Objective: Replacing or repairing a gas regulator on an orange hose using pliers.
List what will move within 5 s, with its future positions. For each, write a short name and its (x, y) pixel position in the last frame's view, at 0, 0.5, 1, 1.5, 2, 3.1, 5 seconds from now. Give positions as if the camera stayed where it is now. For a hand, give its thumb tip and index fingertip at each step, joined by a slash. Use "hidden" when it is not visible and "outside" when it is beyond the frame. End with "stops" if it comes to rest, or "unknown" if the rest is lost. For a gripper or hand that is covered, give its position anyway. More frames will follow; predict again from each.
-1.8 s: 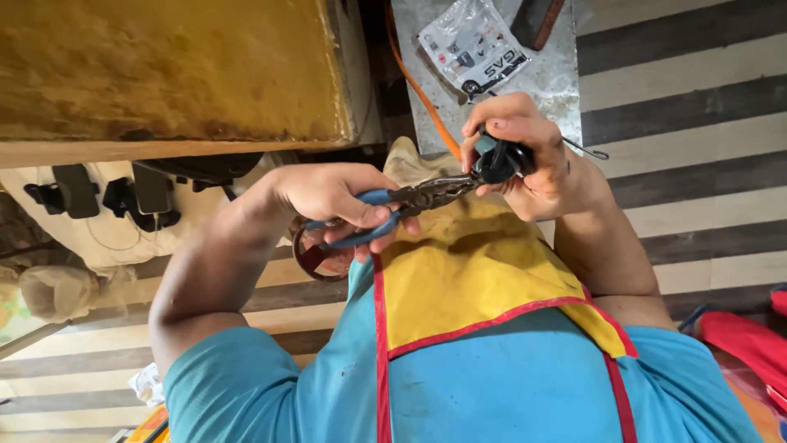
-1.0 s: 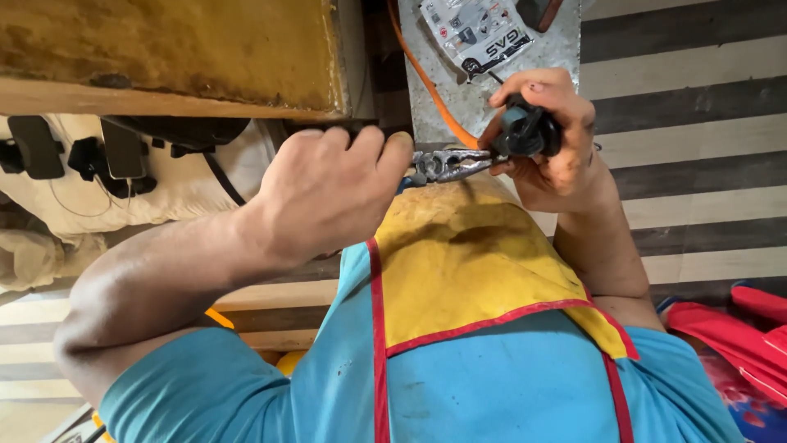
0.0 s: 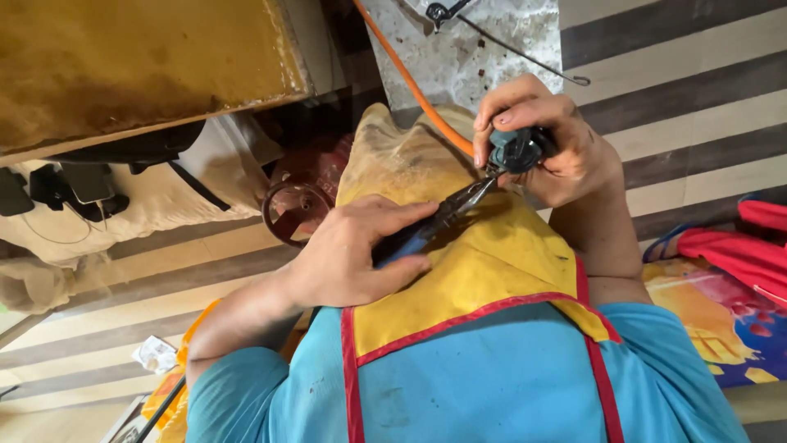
blue-handled pliers: (435, 221) (410, 200) (391, 167) (401, 150) (391, 152) (405, 169) (308, 122)
teal and black gas regulator: (519, 148) (540, 120) (550, 103) (541, 104) (533, 107) (517, 90) (487, 71)
orange gas hose: (406, 79) (404, 76) (402, 82) (392, 76) (393, 74) (403, 86) outside
left hand: (420, 265)/(429, 203) (391, 238)/(398, 224) (355, 205)/(371, 180) (354, 150)/(364, 141) (324, 118)/(354, 102) (374, 201)/(387, 157) (271, 165)/(307, 171)
right hand: (494, 186)/(503, 128) (496, 169)/(531, 100) (508, 159)/(554, 68) (497, 158)/(542, 68) (491, 165)/(535, 67) (480, 146)/(513, 70) (470, 127)/(482, 21)

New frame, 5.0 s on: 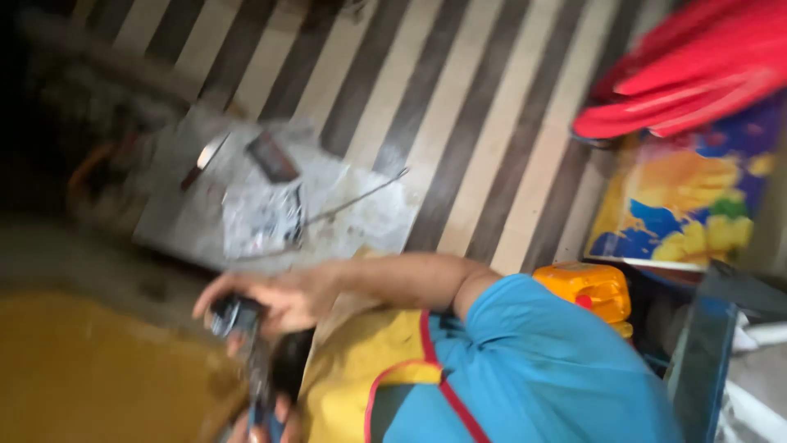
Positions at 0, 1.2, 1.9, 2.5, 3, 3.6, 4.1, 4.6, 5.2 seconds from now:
blue-handled pliers: (256, 388) (270, 332) (300, 325) (233, 357) (218, 363) (230, 375) (259, 369) (232, 362) (280, 373)
teal and black gas regulator: (234, 315) (247, 271) (264, 247) (266, 254) (272, 262) (268, 278) (269, 285) (264, 278) (277, 276)
orange gas hose: (81, 175) (197, 326) (213, 338) (205, 329) (218, 327) (219, 330) (226, 333) (223, 331) (231, 334)
left hand: (253, 437)/(284, 412) (301, 319)/(257, 318) (310, 319)/(285, 314) (213, 368)/(192, 347) (174, 374)/(166, 358) (211, 366)/(190, 375) (238, 396)/(237, 402) (177, 375)/(197, 376) (288, 395)/(294, 394)
right hand: (260, 336)/(203, 311) (269, 301)/(224, 254) (282, 286)/(237, 225) (283, 293)/(241, 231) (290, 300)/(243, 242) (284, 312)/(236, 254) (292, 317)/(241, 269) (286, 309)/(241, 257) (297, 303)/(245, 256)

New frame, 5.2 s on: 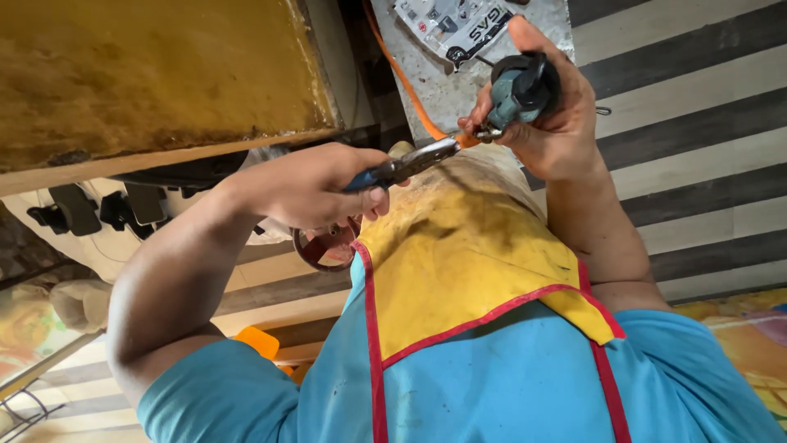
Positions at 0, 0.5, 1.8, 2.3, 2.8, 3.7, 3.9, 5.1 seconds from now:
blue-handled pliers: (391, 171) (395, 167) (398, 161) (412, 146) (390, 168) (384, 175) (389, 174) (387, 155)
teal and black gas regulator: (523, 91) (515, 95) (506, 94) (511, 91) (504, 89) (498, 99) (496, 101) (495, 75)
orange gas hose: (408, 89) (409, 86) (410, 87) (411, 82) (399, 93) (388, 96) (391, 96) (380, 96)
left hand: (385, 198)/(380, 199) (395, 188)/(415, 187) (397, 190)/(414, 188) (375, 166)/(380, 152) (383, 189)/(386, 176) (382, 184)/(404, 194) (382, 184)/(402, 196) (353, 188)/(358, 169)
right hand: (506, 140)/(519, 29) (492, 143)/(512, 41) (488, 131)/(504, 33) (488, 122)/(509, 29) (480, 123)/(501, 24) (477, 128)/(490, 36) (472, 127)/(489, 35) (477, 114)/(499, 6)

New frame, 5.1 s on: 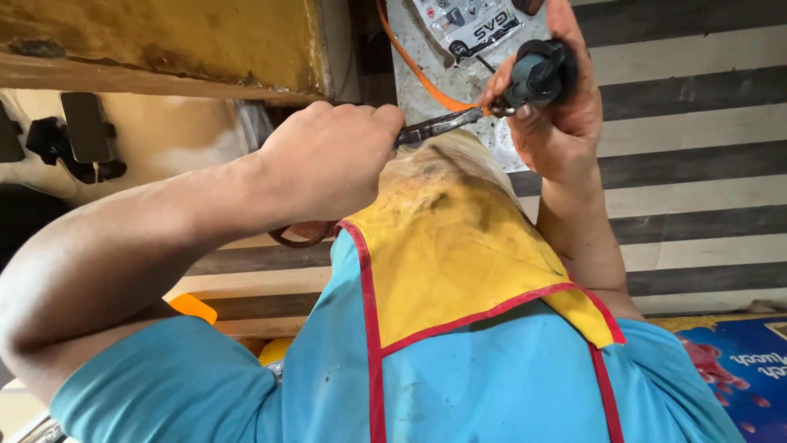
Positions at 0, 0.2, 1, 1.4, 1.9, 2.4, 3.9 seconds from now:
blue-handled pliers: (408, 134) (411, 138) (410, 137) (404, 136) (410, 137) (414, 154) (406, 171)
teal and black gas regulator: (540, 75) (549, 70) (532, 74) (520, 93) (517, 75) (505, 72) (595, 53)
orange gas hose: (416, 69) (415, 73) (407, 74) (409, 81) (409, 74) (398, 81) (437, 35)
left hand: (366, 161)/(373, 142) (384, 158)/(381, 141) (399, 168)/(400, 154) (392, 161)/(401, 154) (402, 170)/(381, 147) (394, 189)/(384, 166) (431, 189)/(430, 165)
right hand: (515, 110)/(558, 7) (522, 106)/(569, 5) (506, 112)/(549, 9) (494, 123)/(517, 21) (484, 141)/(519, 14) (473, 122)/(498, 4) (560, 102)/outside

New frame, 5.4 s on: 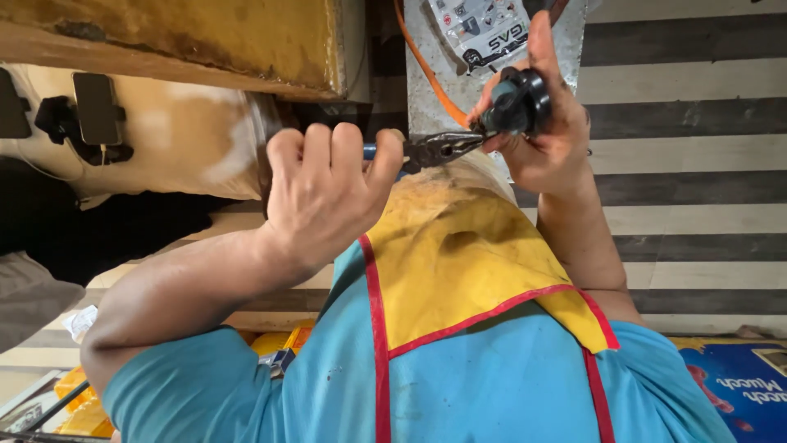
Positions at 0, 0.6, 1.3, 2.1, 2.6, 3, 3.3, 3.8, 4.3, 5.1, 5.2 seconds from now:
blue-handled pliers: (408, 154) (409, 187) (412, 171) (414, 196) (407, 166) (409, 191) (410, 192) (402, 169) (405, 194) (403, 155) (397, 168)
teal and black gas regulator: (516, 103) (522, 106) (525, 100) (525, 113) (524, 105) (521, 115) (519, 119) (511, 110) (511, 114) (501, 110) (500, 111)
orange gas hose: (425, 69) (417, 80) (416, 80) (412, 82) (410, 81) (408, 79) (406, 80) stops
left hand: (366, 158)/(373, 139) (394, 212)/(418, 212) (388, 184)/(390, 151) (406, 214)/(437, 210) (374, 173)/(385, 124) (404, 208)/(408, 223) (401, 208)/(404, 225) (369, 175)/(389, 114) (399, 211)/(422, 207) (370, 164)/(374, 135) (367, 178)/(384, 141)
right hand: (467, 138)/(537, 27) (470, 144)/(534, 25) (475, 143)/(535, 24) (488, 152)/(526, 42) (476, 141)/(541, 25) (487, 147)/(535, 36) (482, 148)/(531, 43) (465, 135)/(524, 38) (472, 147)/(522, 42) (467, 130)/(509, 46) (465, 134)/(509, 42)

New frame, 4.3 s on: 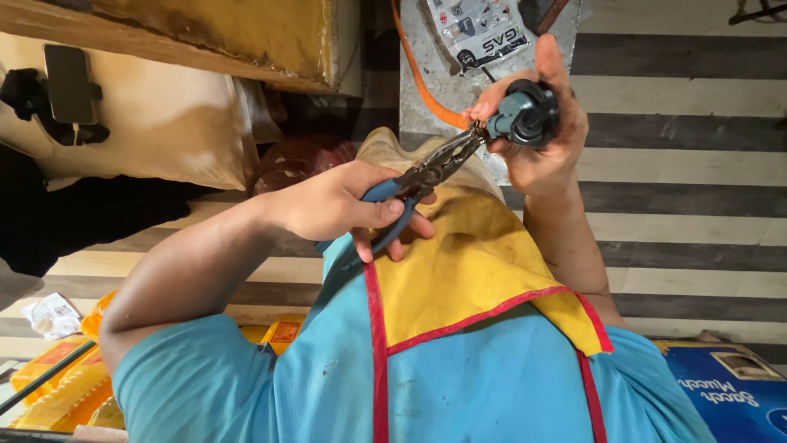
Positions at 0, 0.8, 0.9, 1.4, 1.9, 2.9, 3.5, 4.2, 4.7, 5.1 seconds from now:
blue-handled pliers: (408, 188) (409, 148) (402, 160) (408, 182) (410, 186) (410, 183) (404, 178) (405, 188) (405, 189) (400, 159)
teal and black gas regulator: (525, 114) (514, 109) (514, 111) (513, 115) (520, 116) (510, 131) (513, 113) (507, 134) (488, 150) (486, 118)
orange gas hose: (416, 74) (417, 70) (415, 71) (406, 70) (403, 72) (410, 74) (402, 82) (395, 86) (409, 79) (403, 92)
left hand: (401, 205)/(424, 203) (374, 154)/(381, 125) (370, 168)/(391, 131) (398, 203)/(427, 201) (398, 207)/(428, 209) (405, 214)/(430, 216) (393, 204)/(402, 182) (392, 204)/(419, 210) (406, 220)/(423, 216) (364, 175)/(373, 139)
right hand: (482, 145)/(544, 40) (476, 126)/(532, 43) (474, 130)/(532, 39) (468, 141)/(523, 59) (475, 127)/(528, 64) (469, 139)/(508, 91) (471, 119)/(509, 75) (468, 130)/(507, 104) (460, 150)/(480, 122) (459, 127)/(481, 81)

